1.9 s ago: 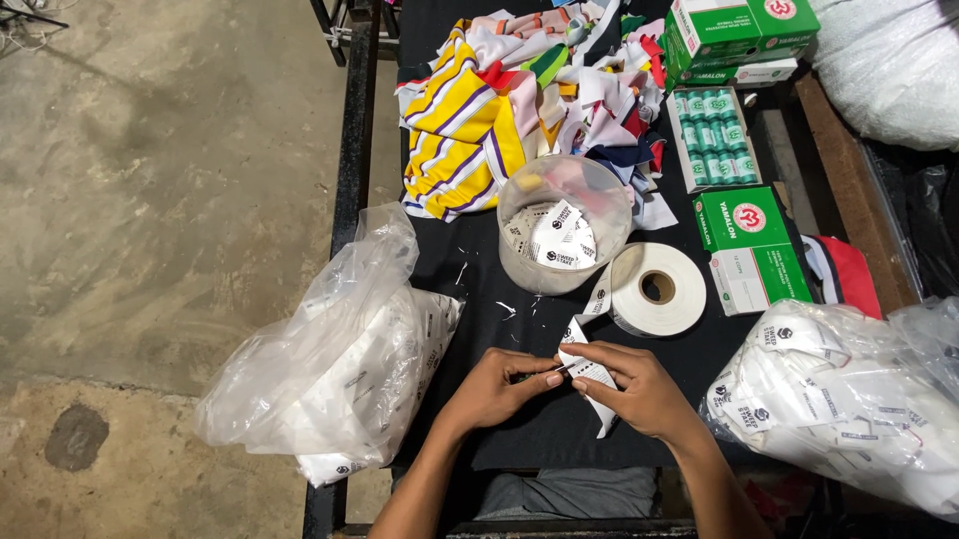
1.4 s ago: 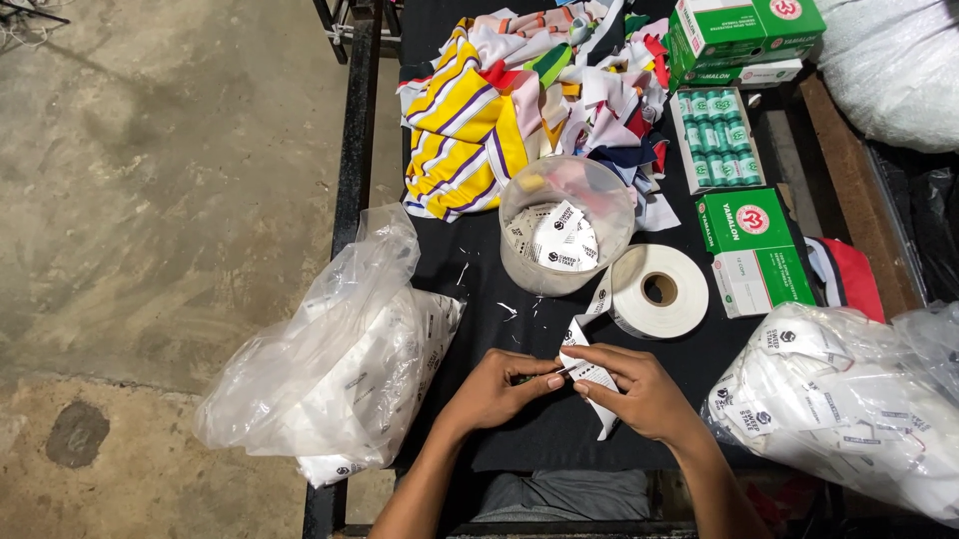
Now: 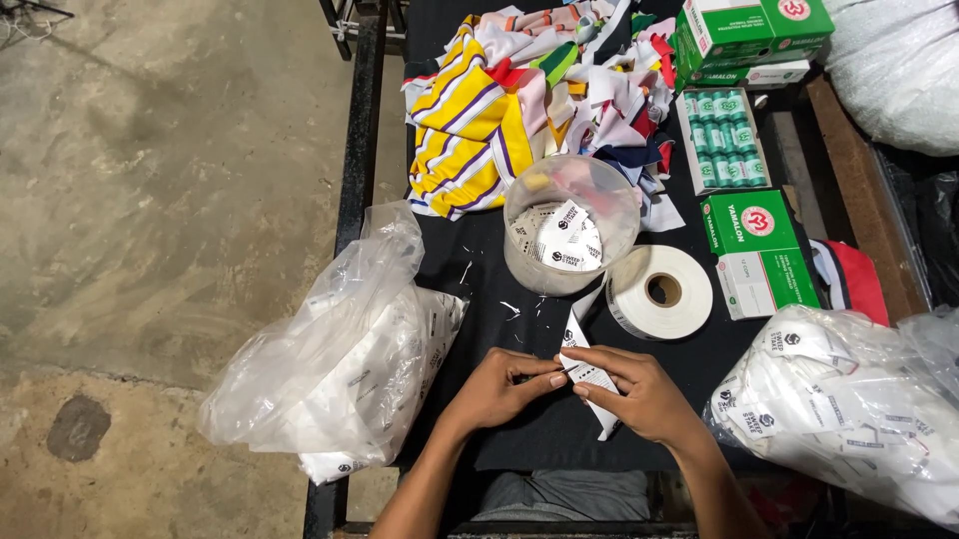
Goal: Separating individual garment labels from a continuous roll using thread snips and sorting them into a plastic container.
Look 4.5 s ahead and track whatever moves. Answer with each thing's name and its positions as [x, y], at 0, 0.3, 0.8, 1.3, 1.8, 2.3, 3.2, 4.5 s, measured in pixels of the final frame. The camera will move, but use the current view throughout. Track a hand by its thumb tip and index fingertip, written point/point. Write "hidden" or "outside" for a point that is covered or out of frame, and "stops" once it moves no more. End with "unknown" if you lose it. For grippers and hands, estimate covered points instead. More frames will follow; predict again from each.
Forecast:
red-handled thread snips: [539, 376] [536, 376] [535, 376] [536, 376] [536, 377] [544, 376] [526, 360] [493, 349]
white label strip on its roll: [580, 317] [580, 319] [577, 319] [576, 318] [576, 317] [564, 316] [553, 319] [553, 319]
white printed garment label: [598, 392] [598, 393] [597, 392] [596, 393] [596, 395] [601, 397] [566, 382] [569, 362]
left hand: [563, 380]/[574, 367] [561, 379]/[574, 366] [562, 379]/[574, 367] [564, 378]/[574, 373] [565, 378]/[575, 377] [566, 381]/[575, 369] [565, 378]/[540, 367] [528, 351]/[507, 349]
right hand: [576, 391]/[563, 354] [575, 389]/[561, 353] [573, 390]/[560, 353] [573, 390]/[559, 353] [571, 392]/[558, 354] [578, 392]/[571, 335] [596, 358]/[597, 329] [601, 364]/[591, 355]

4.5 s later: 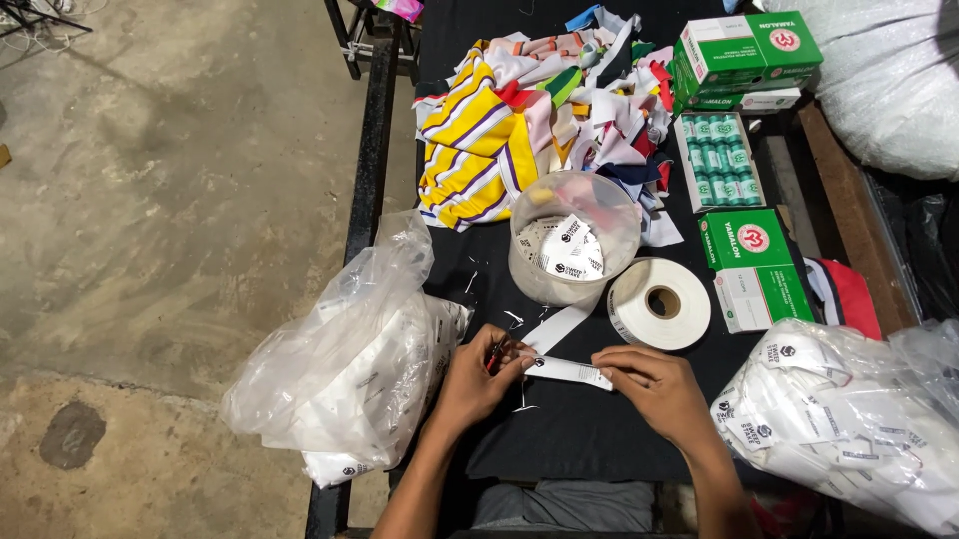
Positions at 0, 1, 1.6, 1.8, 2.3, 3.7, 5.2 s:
red-handled thread snips: [496, 356] [511, 359] [514, 357] [515, 356] [515, 356] [556, 374] [679, 334]
white label strip on its roll: [556, 328] [556, 328] [556, 328] [556, 328] [556, 328] [557, 326] [633, 324]
white printed garment label: [569, 371] [628, 268] [574, 241] [547, 232] [561, 248] [570, 250] [570, 250]
left hand: [530, 359]/[510, 356] [522, 362]/[516, 350] [522, 361]/[517, 350] [521, 358]/[517, 351] [521, 357]/[517, 350] [544, 362]/[554, 338] [579, 411]/[551, 418]
right hand: [602, 373]/[592, 364] [672, 296]/[679, 273] [589, 230]/[571, 219] [570, 226]/[550, 211] [584, 256]/[576, 256] [550, 389]/[544, 363] [651, 339]/[636, 303]

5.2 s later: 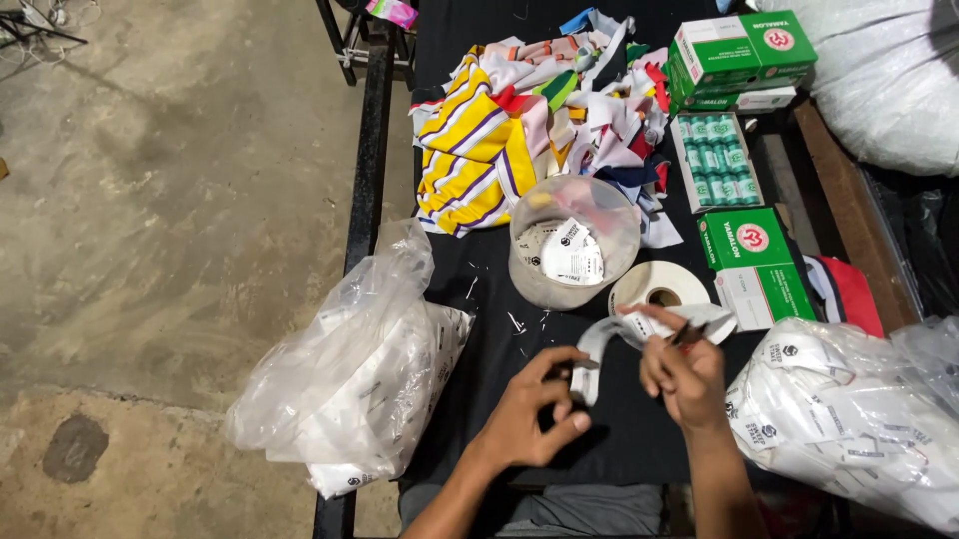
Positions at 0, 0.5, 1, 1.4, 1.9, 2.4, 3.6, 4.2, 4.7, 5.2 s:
red-handled thread snips: [683, 335] [638, 370] [622, 390] [610, 376] [614, 367] [605, 373] [569, 379] stops
white label strip on its roll: [637, 326] [645, 346] [583, 382] [584, 344] [564, 340] [563, 341] [583, 342] stops
white printed garment label: hidden hidden hidden hidden [562, 388] [557, 395] [532, 395] stops
left hand: [586, 416]/[558, 423] [587, 397]/[560, 380] [512, 402]/[518, 385] [534, 358]/[530, 345] [566, 383]/[566, 345] [567, 380]/[572, 355] [552, 382]/[554, 357] [550, 388]/[556, 364] stops
right hand: [655, 341]/[639, 305] [609, 383]/[585, 350] [599, 415]/[565, 372] [576, 379]/[562, 340] [580, 367]/[574, 325] [571, 376]/[567, 332] [572, 381]/[553, 376] stops

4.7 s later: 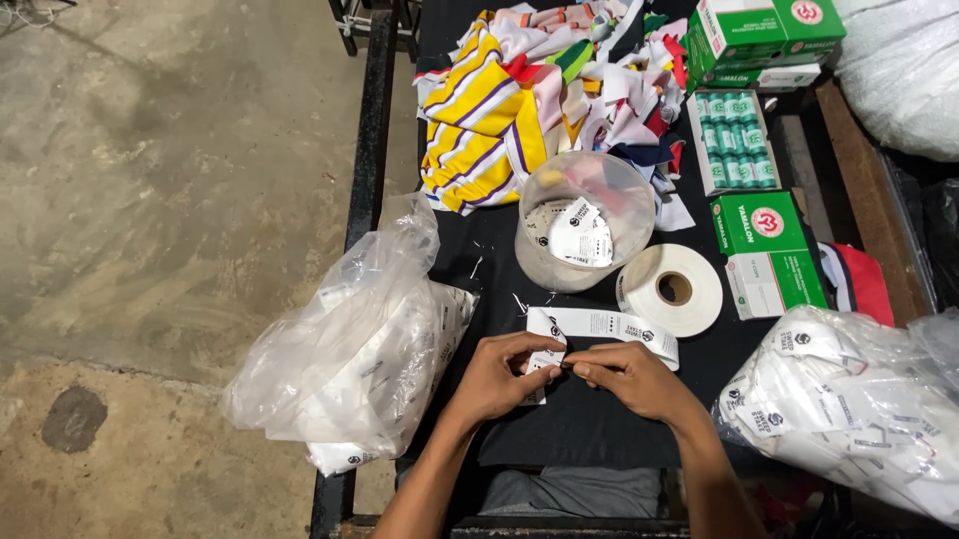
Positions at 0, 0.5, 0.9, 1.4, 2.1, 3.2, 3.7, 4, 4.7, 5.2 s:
red-handled thread snips: [571, 364] [570, 364] [570, 364] [568, 364] [568, 364] [597, 368] [571, 365] [551, 342] [527, 329] [543, 346]
white printed garment label: [536, 380] [536, 383] [535, 382] [537, 382] [538, 382] [553, 378] [585, 385] [576, 375] [568, 370] [584, 362]
left hand: [555, 372]/[564, 348] [554, 371]/[563, 348] [553, 371]/[562, 348] [555, 371]/[564, 348] [557, 374]/[566, 349] [557, 367]/[570, 339] [583, 381]/[583, 341] [562, 352]/[573, 348] [532, 336]/[548, 326] [538, 344]/[552, 346]
right hand: [581, 365]/[558, 360] [580, 366]/[558, 359] [579, 365]/[556, 358] [578, 366]/[556, 357] [577, 366]/[555, 359] [610, 374]/[580, 359] [592, 358]/[589, 347] [587, 351]/[587, 331] [571, 359]/[558, 346] [582, 354]/[572, 331]

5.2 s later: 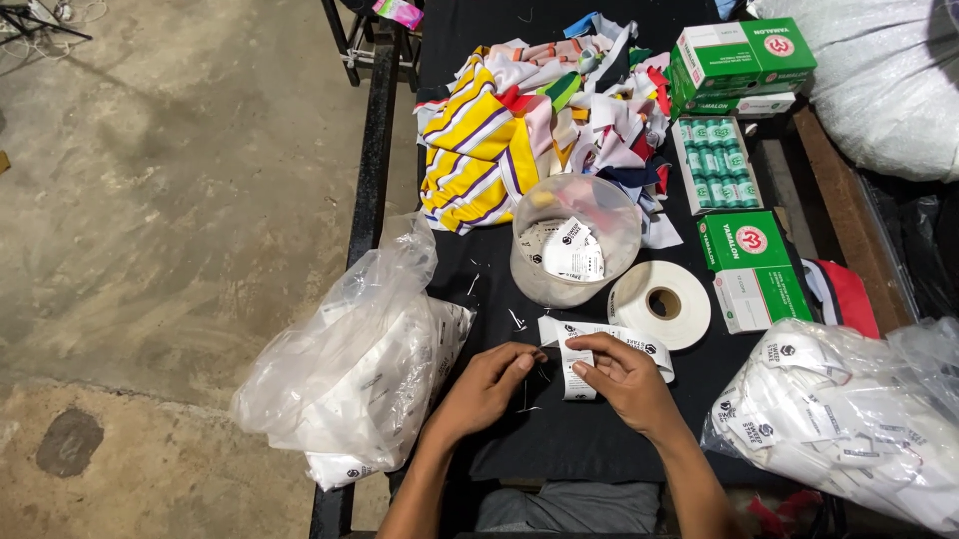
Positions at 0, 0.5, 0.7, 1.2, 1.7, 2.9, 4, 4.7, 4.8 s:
red-handled thread snips: [538, 359] [542, 372] stops
left hand: [532, 357]/[547, 360] [548, 380]/[551, 370] [551, 380]/[553, 374] stops
right hand: [576, 367]/[567, 345] [577, 370]/[566, 353] [573, 374]/[560, 361] [568, 380]/[553, 362] [568, 382]/[552, 357] [568, 385]/[552, 355] stops

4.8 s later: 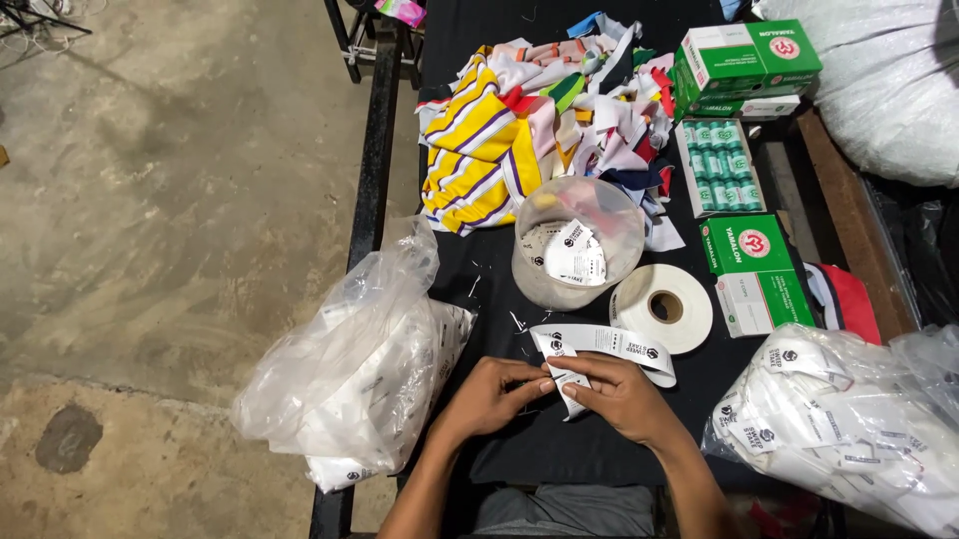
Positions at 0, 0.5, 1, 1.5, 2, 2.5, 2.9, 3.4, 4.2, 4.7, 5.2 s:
red-handled thread snips: [542, 379] [538, 380] [535, 381] [534, 382] [533, 381] [543, 364] [506, 356] [513, 364] [626, 394] [590, 421] [586, 413]
white printed garment label: [574, 392] [571, 395] [568, 398] [568, 401] [569, 402] [575, 398] [591, 411] [560, 383] [556, 431] [542, 394] [528, 374]
left hand: [552, 386]/[558, 379] [553, 385]/[558, 388] [553, 387]/[558, 386] [553, 386]/[558, 389] [552, 385]/[554, 395] [542, 368]/[539, 386] [527, 358]/[520, 373] [548, 365]/[519, 371] [555, 418]/[571, 396] [540, 374]/[540, 369] [548, 376]/[540, 377]
right hand: [563, 390]/[548, 360] [560, 391]/[545, 360] [559, 394]/[543, 362] [557, 395]/[541, 362] [557, 396]/[541, 360] [563, 392]/[552, 341] [590, 409]/[575, 356] [556, 385]/[555, 350] [655, 344]/[644, 342] [554, 377]/[548, 369] [555, 374]/[558, 378]

